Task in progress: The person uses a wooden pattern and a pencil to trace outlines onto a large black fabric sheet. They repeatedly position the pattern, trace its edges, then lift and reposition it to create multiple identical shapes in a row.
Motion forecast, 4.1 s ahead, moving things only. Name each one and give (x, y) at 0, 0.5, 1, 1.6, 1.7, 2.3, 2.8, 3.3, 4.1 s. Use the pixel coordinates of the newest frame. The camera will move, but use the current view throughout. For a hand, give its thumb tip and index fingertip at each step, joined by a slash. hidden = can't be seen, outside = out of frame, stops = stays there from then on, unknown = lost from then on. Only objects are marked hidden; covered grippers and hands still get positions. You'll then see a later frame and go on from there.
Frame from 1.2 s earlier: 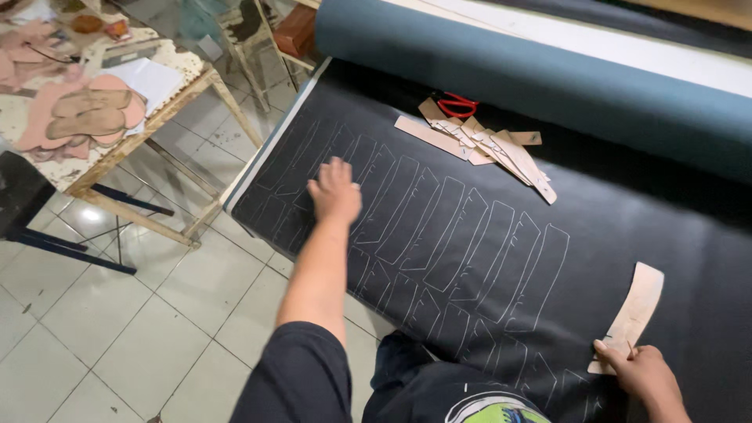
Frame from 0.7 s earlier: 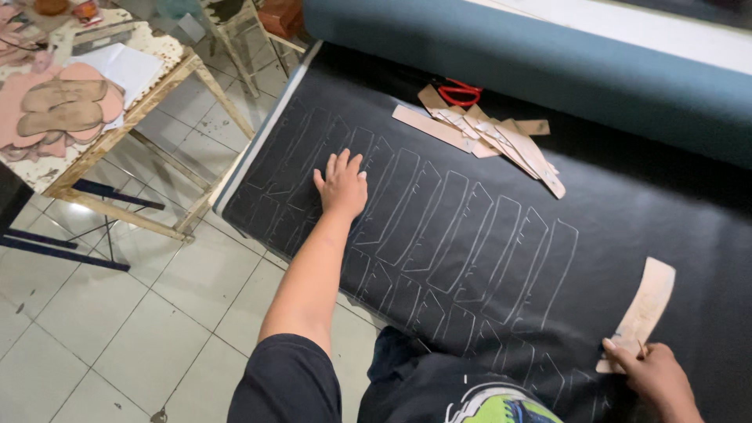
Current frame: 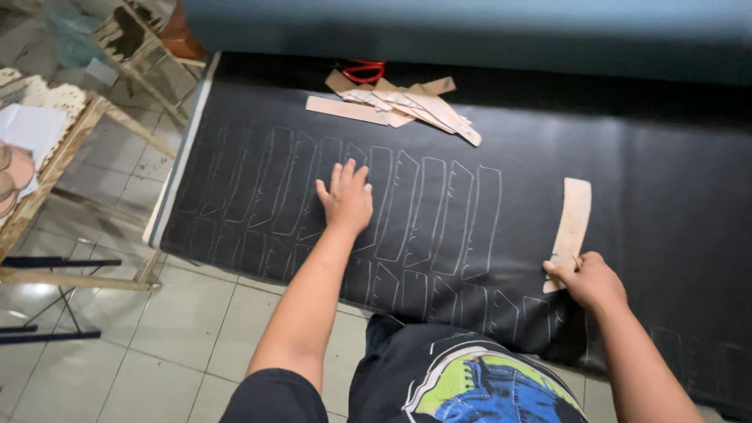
notched wooden pattern strip: (571, 234) (570, 240) (565, 241) (525, 269) (520, 267) (523, 267) (511, 242) stops
short pencil: hidden hidden hidden (531, 302) (527, 294) (533, 291) (536, 281) stops
left hand: (366, 190)/(363, 170) (425, 225)/(425, 200) (478, 268)/(482, 234) (489, 296)/(504, 256) (491, 300)/(506, 263) (498, 302)/(510, 267) (481, 277)/(493, 243) (495, 276)/(503, 231) (496, 273)/(505, 229)
right hand: (547, 265)/(581, 267) (547, 270)/(579, 271) (555, 270)/(568, 275) (512, 301)/(538, 304) (506, 296)/(530, 303) (514, 291)/(542, 284) (512, 264)/(524, 257) (519, 276)/(528, 258) (520, 285)/(524, 256)

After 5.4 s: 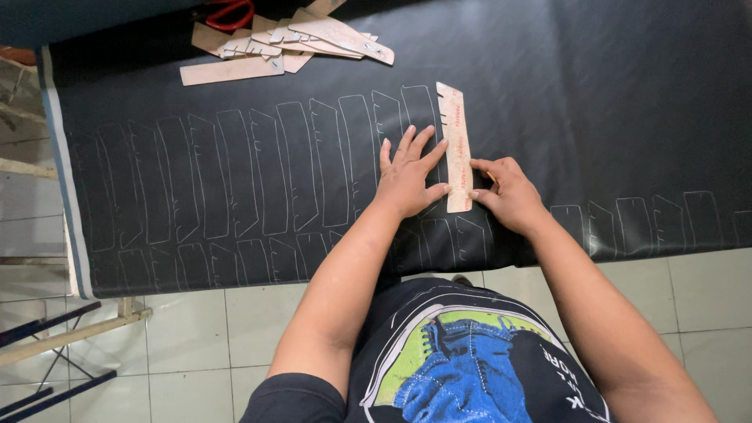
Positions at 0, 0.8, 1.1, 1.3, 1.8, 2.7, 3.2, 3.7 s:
short pencil: (490, 177) (493, 177) (493, 177) (491, 177) (465, 132) (449, 114) (446, 107) (440, 86)
left hand: (447, 192)/(446, 141) (448, 191)/(446, 140) (448, 190)/(446, 139) (449, 191)/(448, 143) (478, 200)/(467, 177) (480, 166)/(465, 146) (463, 189)/(462, 141) (466, 162)/(469, 143)
right hand: (474, 195)/(472, 163) (475, 194)/(473, 162) (475, 194)/(473, 161) (475, 195)/(473, 163) (470, 138)/(469, 133) (451, 106)/(454, 104) (447, 100)/(449, 96) (443, 82)/(445, 80)

